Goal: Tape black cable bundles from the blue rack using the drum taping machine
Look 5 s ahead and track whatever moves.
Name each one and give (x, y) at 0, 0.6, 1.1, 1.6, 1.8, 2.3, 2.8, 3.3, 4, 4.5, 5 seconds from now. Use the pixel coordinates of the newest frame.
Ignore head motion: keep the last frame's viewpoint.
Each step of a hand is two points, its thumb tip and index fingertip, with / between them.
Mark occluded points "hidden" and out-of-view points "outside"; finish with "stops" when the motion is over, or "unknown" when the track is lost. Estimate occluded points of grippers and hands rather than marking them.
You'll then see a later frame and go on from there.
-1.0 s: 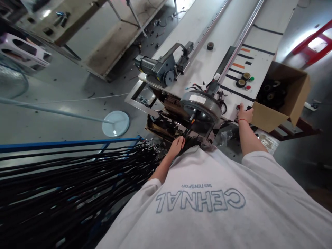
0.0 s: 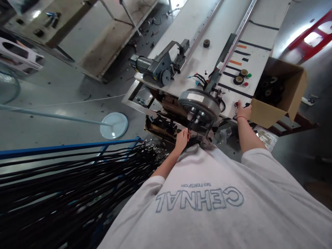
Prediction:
black cable bundle with connectors: (190, 127) (190, 127) (191, 126) (188, 123) (187, 122) (187, 133) (184, 138) (189, 129) (189, 128) (186, 131) (188, 129)

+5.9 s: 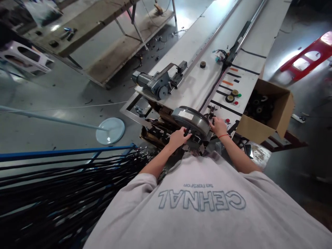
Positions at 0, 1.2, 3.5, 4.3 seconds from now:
black cable bundle with connectors: (187, 131) (183, 132) (183, 140) (180, 131)
black-handled scissors: (211, 114) (190, 146) (219, 125) (219, 125)
left hand: (191, 134)/(187, 133) (182, 123)/(177, 119) (182, 147)/(184, 150) (180, 133)/(183, 133)
right hand: (209, 121)/(211, 121) (195, 133)/(188, 153) (237, 92)/(239, 90) (189, 131)/(190, 131)

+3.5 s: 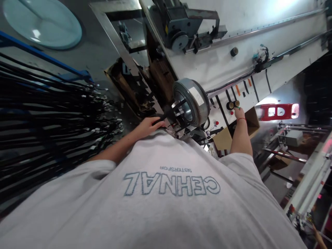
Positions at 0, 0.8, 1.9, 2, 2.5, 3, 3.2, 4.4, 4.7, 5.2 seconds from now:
black cable bundle with connectors: (167, 116) (170, 106) (162, 120) (160, 121) (157, 123) (167, 118) (172, 116) (168, 116) (174, 113) (161, 119)
left hand: (164, 123)/(162, 126) (170, 108)/(171, 110) (155, 128)/(154, 130) (154, 127)/(153, 130) (154, 129)/(152, 130) (169, 121)/(165, 123) (172, 119)/(169, 120) (167, 119)/(164, 122) (172, 116)/(169, 118) (149, 127)/(148, 127)
right hand: (236, 107)/(238, 105) (179, 112)/(180, 112) (222, 123)/(219, 128) (221, 124)/(217, 129) (222, 122)/(219, 129) stops

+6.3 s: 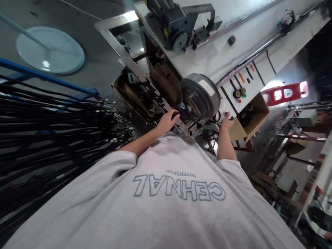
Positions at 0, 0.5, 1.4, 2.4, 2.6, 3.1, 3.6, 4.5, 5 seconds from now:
black cable bundle with connectors: (178, 113) (182, 112) (176, 116) (183, 109) (183, 109) (183, 111) (177, 115) (183, 111) (185, 111)
left hand: (179, 115)/(178, 114) (180, 114)/(180, 119) (174, 121)/(171, 126) (184, 110)/(183, 114) (184, 111)/(183, 116) (181, 115)/(178, 123) (170, 123)/(165, 127) (185, 111)/(180, 118) (186, 108)/(183, 117)
right hand: (229, 112)/(228, 120) (229, 112)/(229, 119) (229, 112)/(228, 119) (229, 112)/(228, 119) (229, 112)/(228, 119) (230, 112)/(229, 119) (229, 112)/(228, 119) (229, 112)/(229, 119) (232, 102)/(238, 100)

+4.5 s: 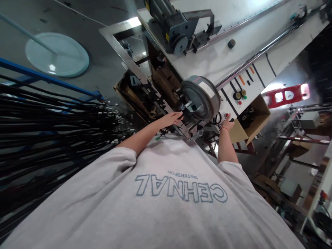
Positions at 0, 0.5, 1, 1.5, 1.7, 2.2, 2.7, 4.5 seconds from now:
black cable bundle with connectors: (183, 113) (185, 113) (189, 104) (185, 101) (184, 103) (185, 103) (181, 102) (181, 115)
black-handled scissors: (217, 118) (217, 118) (217, 118) (216, 121) (221, 126) (188, 118) (221, 113) (220, 116)
left hand: (185, 113)/(180, 120) (186, 110)/(183, 119) (192, 104)/(188, 112) (185, 99)/(178, 95) (180, 98)/(176, 98) (183, 97)/(176, 95) (179, 102)/(173, 108) (179, 118)/(176, 128)
right hand: (230, 114)/(229, 121) (232, 104)/(239, 102) (205, 70)/(200, 80) (213, 119)/(216, 117) (218, 126)/(219, 124) (192, 104)/(178, 120) (214, 115)/(216, 120) (163, 138)/(164, 135)

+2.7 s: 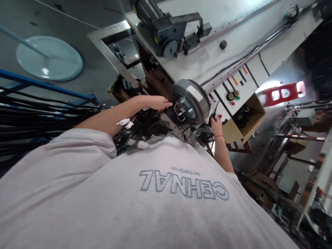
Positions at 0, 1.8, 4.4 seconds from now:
black cable bundle with connectors: (170, 106) (168, 119) hidden
left hand: (172, 105)/(166, 111) (170, 121)/(168, 130) unknown
right hand: (208, 116)/(210, 121) (155, 142)/(157, 138) outside

